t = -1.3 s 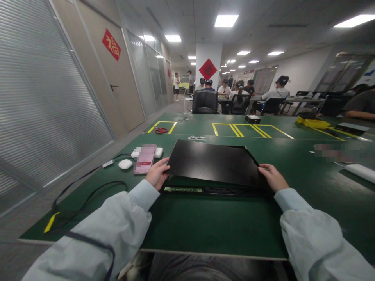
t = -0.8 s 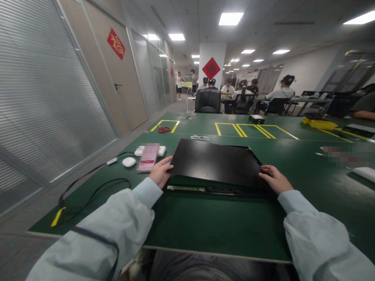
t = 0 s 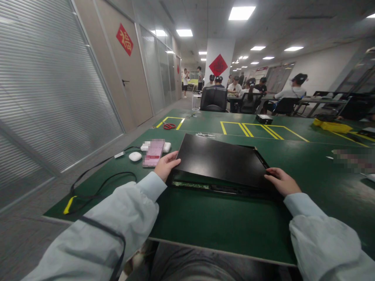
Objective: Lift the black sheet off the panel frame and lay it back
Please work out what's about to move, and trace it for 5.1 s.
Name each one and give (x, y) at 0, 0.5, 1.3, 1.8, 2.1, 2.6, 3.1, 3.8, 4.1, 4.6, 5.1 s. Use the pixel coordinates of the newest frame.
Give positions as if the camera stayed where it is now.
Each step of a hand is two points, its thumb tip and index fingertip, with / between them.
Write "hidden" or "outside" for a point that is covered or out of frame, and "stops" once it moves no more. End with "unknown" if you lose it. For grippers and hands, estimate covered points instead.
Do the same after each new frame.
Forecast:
left hand: (183, 162)/(179, 153) (184, 165)/(179, 162) (183, 169)/(180, 164) (182, 173)/(180, 164) (182, 173)/(180, 164) (179, 170)/(179, 159) (174, 169)/(180, 159) (177, 163)/(177, 155) (178, 161)/(176, 154) (180, 157)/(181, 155) (185, 162)/(182, 158)
right hand: (263, 175)/(265, 172) (264, 176)/(265, 174) (264, 176)/(265, 177) (265, 177)/(266, 178) (267, 177)/(266, 177) (274, 174)/(271, 172) (269, 178)/(268, 174) stops

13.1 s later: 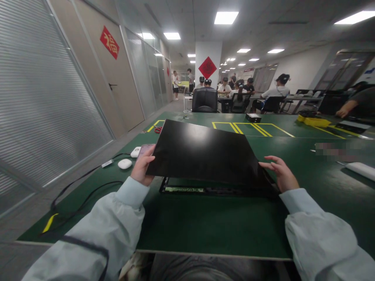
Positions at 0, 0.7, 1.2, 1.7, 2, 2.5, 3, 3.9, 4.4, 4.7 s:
black sheet: (205, 152) (211, 159) (211, 162) (212, 162) (213, 162) (213, 163) (215, 162) (215, 165) stops
left hand: (158, 157)/(162, 144) (169, 164)/(172, 152) (170, 166)/(173, 155) (174, 165)/(175, 155) (175, 165)/(176, 155) (175, 165)/(175, 157) (176, 167)/(174, 159) (175, 175)/(173, 167) stops
right hand: (268, 162)/(266, 158) (271, 160)/(267, 165) (270, 161)/(269, 165) (263, 168)/(264, 165) (267, 163)/(263, 164) (264, 165)/(262, 166) (263, 167)/(263, 168) stops

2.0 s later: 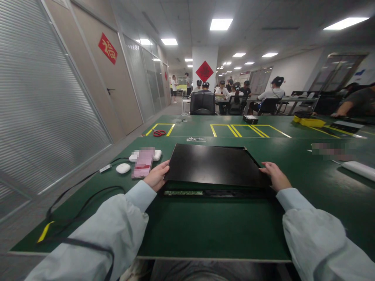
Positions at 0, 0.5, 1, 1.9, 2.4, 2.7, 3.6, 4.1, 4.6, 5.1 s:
left hand: (174, 168)/(175, 159) (174, 168)/(174, 160) (175, 170)/(173, 162) (175, 178)/(172, 171) (175, 178)/(172, 172) (174, 178)/(174, 169) (170, 175)/(168, 160) (170, 168)/(169, 158) (172, 167)/(168, 158) (172, 164)/(174, 160)
right hand: (265, 164)/(261, 165) (262, 166)/(260, 167) (261, 168)/(261, 169) (260, 169)/(260, 171) (260, 170)/(261, 172) (260, 170)/(260, 172) (259, 175)/(258, 173) stops

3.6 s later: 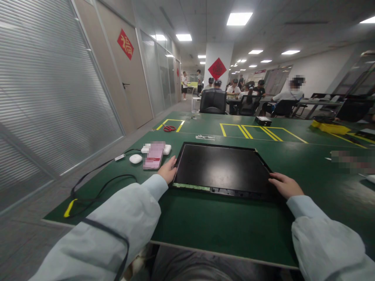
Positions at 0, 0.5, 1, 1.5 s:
left hand: (178, 169)/(177, 155) (179, 163)/(178, 153) (181, 162)/(177, 153) (182, 159)/(184, 155)

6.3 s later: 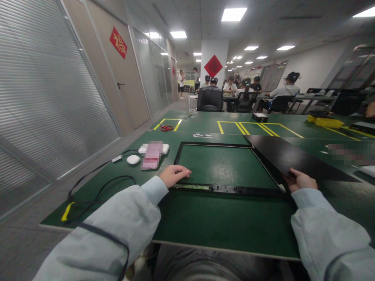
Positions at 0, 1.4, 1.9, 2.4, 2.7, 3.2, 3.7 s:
black sheet: (296, 157) (268, 150) (234, 151) (225, 156) (216, 151) (212, 150) (212, 153)
left hand: (190, 173)/(188, 178) (188, 167)/(186, 164) (166, 150)/(174, 152) (171, 156)/(174, 149) (170, 155)/(172, 147) (167, 154)/(169, 146) (170, 156)/(172, 148)
right hand: (286, 171)/(296, 170) (288, 166)/(293, 163) (287, 168)/(285, 160) (281, 169)/(278, 160) (279, 170)/(284, 162) unknown

